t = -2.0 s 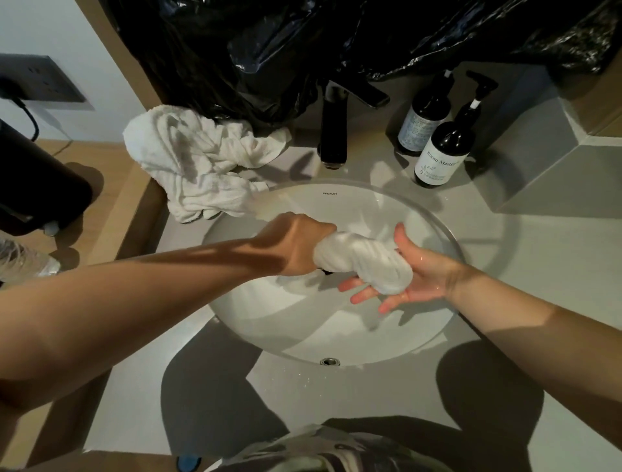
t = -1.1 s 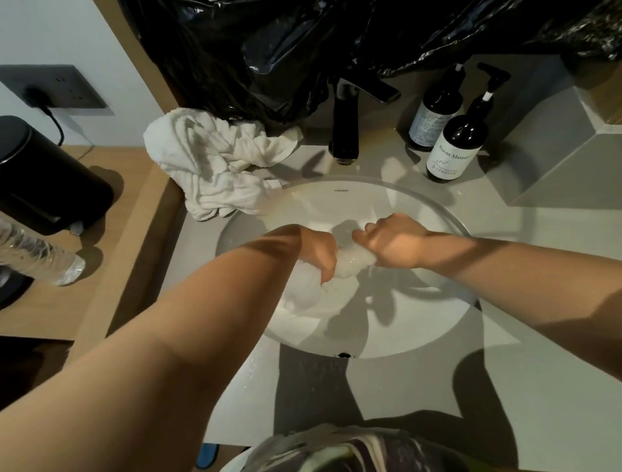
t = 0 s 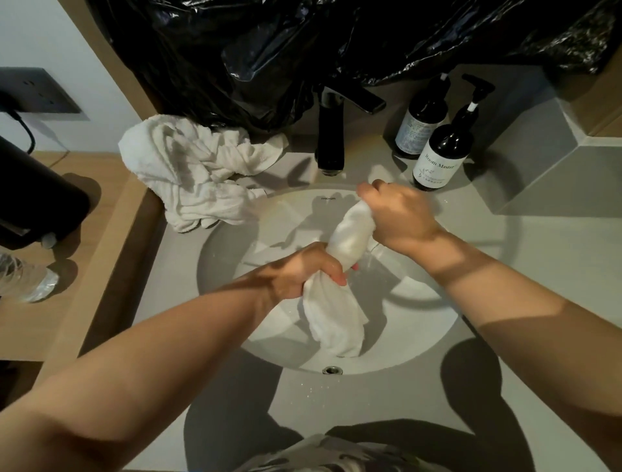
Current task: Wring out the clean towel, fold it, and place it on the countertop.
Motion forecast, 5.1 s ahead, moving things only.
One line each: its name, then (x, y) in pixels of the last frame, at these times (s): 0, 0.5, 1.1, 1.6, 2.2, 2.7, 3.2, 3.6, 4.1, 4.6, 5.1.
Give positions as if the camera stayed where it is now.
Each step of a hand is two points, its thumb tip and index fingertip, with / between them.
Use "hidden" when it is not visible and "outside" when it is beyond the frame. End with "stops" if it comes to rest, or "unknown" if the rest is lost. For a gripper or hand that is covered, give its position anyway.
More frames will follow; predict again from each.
white hand towel: (338, 276) (343, 259) (317, 269) (316, 245) (344, 246) (331, 235) (319, 220) (316, 224) (365, 261) (365, 252) (336, 261)
left hand: (342, 287)/(356, 275) (351, 284)/(362, 269) (323, 231)/(319, 229) (329, 228)/(323, 240) (336, 223)/(333, 227) (339, 228)/(328, 211) (339, 243)/(334, 240) (335, 239)/(326, 234) (362, 301)/(366, 218) (338, 260)/(337, 240) (317, 275)/(340, 258)
right hand: (388, 225)/(367, 200) (348, 249)/(344, 274) (318, 314)/(314, 281) (355, 264)/(346, 254) (389, 231)/(367, 253) (380, 218)/(349, 258) (334, 295)/(337, 281) (338, 284)/(342, 264) (382, 282)/(379, 261) (401, 237)/(366, 260) (368, 233)/(363, 246)

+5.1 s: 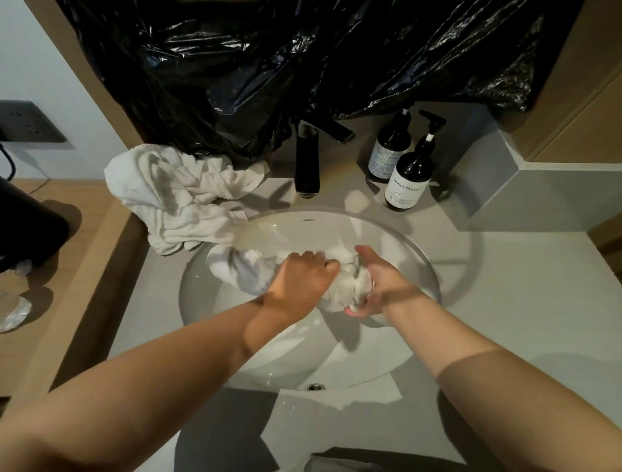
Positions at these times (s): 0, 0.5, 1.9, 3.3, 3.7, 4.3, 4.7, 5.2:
white hand towel: (316, 278) (309, 296) (320, 286) (318, 309) (315, 310) (309, 312) (314, 291) (335, 280)
left hand: (298, 292)/(320, 275) (334, 301)/(339, 296) (353, 265)/(331, 275) (340, 241)/(341, 263) (325, 251)/(331, 269) (333, 263)/(333, 295) (321, 244)/(337, 270) (331, 267)/(334, 267)
right hand: (345, 250)/(342, 264) (344, 227)/(355, 230) (353, 232)/(354, 235) (358, 226)/(347, 233) (345, 228)/(350, 236) (351, 224)/(347, 238) (355, 206)/(349, 219) (345, 284)/(349, 288)

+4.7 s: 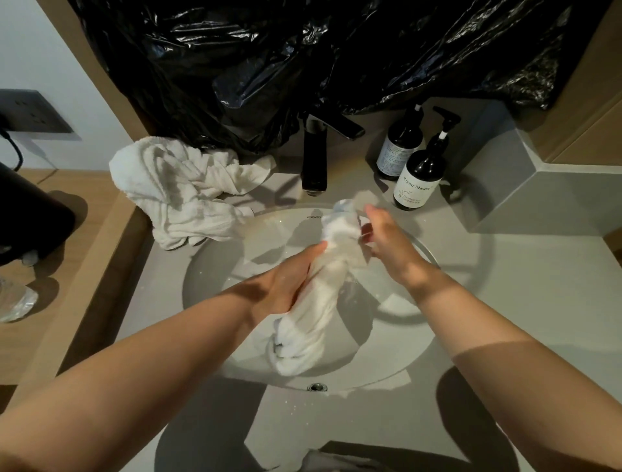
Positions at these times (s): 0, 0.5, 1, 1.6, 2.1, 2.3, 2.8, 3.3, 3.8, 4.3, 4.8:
white hand towel: (319, 290) (340, 280) (400, 295) outside outside outside outside outside outside outside outside
left hand: (327, 243)/(342, 270) (336, 267)/(340, 266) (309, 284)/(315, 281) (606, 386)/outside outside outside outside outside outside unknown
right hand: (363, 205)/(356, 217) (350, 285)/(354, 289) (443, 199)/(427, 198) outside outside outside outside outside unknown

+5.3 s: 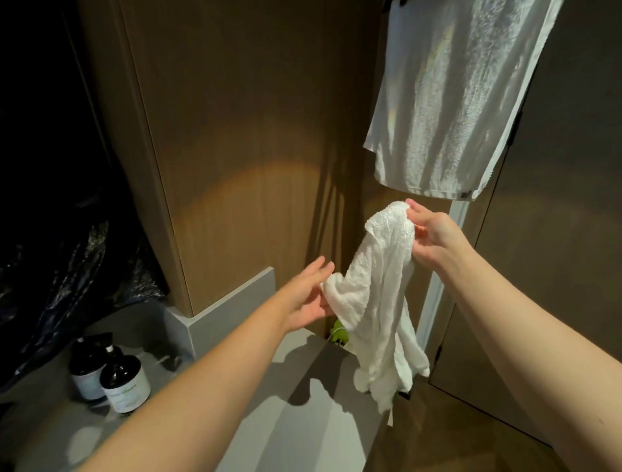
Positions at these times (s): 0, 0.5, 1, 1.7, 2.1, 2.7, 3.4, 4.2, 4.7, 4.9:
white hand towel: (381, 297) (336, 315) (307, 283) (311, 305) (309, 309) (307, 307) (312, 297) (322, 293) (324, 306) (307, 285)
left hand: (338, 270)/(330, 261) (301, 248)/(292, 196) (229, 218)/(224, 177) (205, 237)/(223, 225) (247, 262)/(242, 242) (231, 249)/(216, 262) (241, 237)/(239, 244) (285, 247)/(280, 209) (259, 225)/(259, 229) (255, 196)/(256, 201)
right hand: (402, 218)/(396, 201) (352, 275)/(369, 273) (402, 207)/(398, 215) (411, 213)/(403, 205) (422, 232)/(407, 223) (406, 214)/(409, 217) (401, 205)/(401, 210) (329, 211)/(317, 210) (353, 206)/(334, 198) (344, 195)/(337, 189)

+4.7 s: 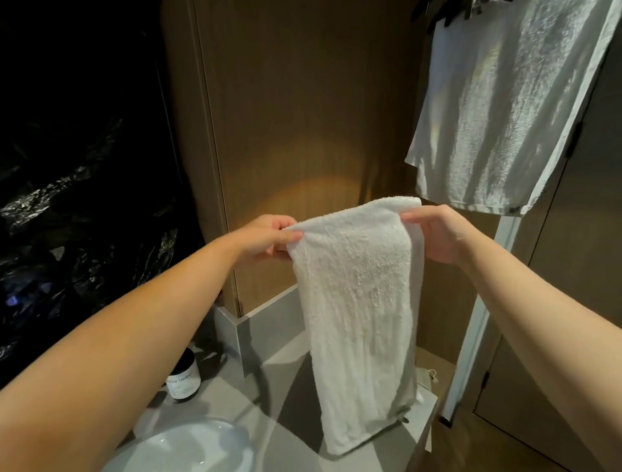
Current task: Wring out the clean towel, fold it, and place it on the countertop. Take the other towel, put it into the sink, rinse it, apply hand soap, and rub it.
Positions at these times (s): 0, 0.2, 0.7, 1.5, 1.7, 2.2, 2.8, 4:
white hand towel: (362, 316) (346, 294) (346, 325) (338, 369) (334, 369) (308, 366) (228, 398) (228, 398)
left hand: (305, 235)/(304, 239) (302, 208)/(302, 213) (302, 296)/(303, 295) (318, 361)/(295, 365) (321, 360)/(308, 364) (267, 378)/(256, 378) outside/(187, 471) outside
right hand: (394, 220)/(376, 212) (384, 209)/(378, 203) (390, 288)/(377, 283) (364, 364)/(379, 378) (356, 369)/(371, 372) (335, 347)/(342, 332) outside/(225, 457) outside

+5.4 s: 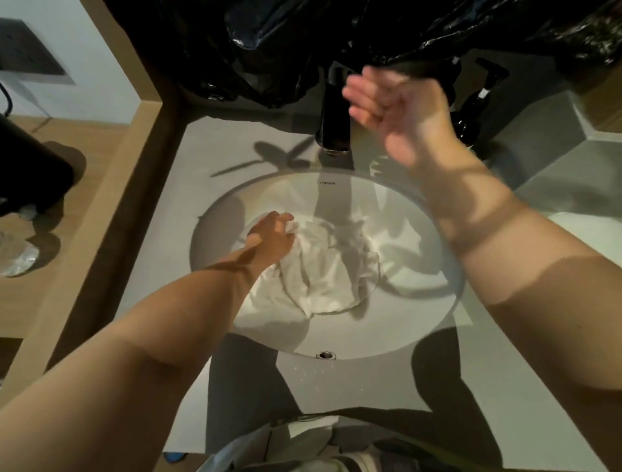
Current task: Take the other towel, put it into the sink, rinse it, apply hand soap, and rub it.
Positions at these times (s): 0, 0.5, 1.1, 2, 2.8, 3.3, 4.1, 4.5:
crumpled white towel: (311, 268) (317, 267) (315, 269) (326, 250) (317, 243) (321, 245) (319, 245) (325, 247)
black faucet lever: (362, 70) (365, 72) (367, 52) hidden hidden hidden hidden hidden
left hand: (292, 229)/(290, 215) (303, 245)/(288, 230) (294, 243)/(286, 245) (316, 278)/(310, 227) (307, 272)/(306, 222) (304, 248)/(315, 225) (310, 259)/(300, 218) (304, 233)/(299, 242)
right hand: (381, 96)/(362, 71) (382, 119)/(373, 94) (362, 184)/(350, 185) (333, 275)/(339, 227) (327, 267)/(332, 224) (336, 244)/(330, 228) (322, 261)/(342, 231) (346, 231)/(349, 241)

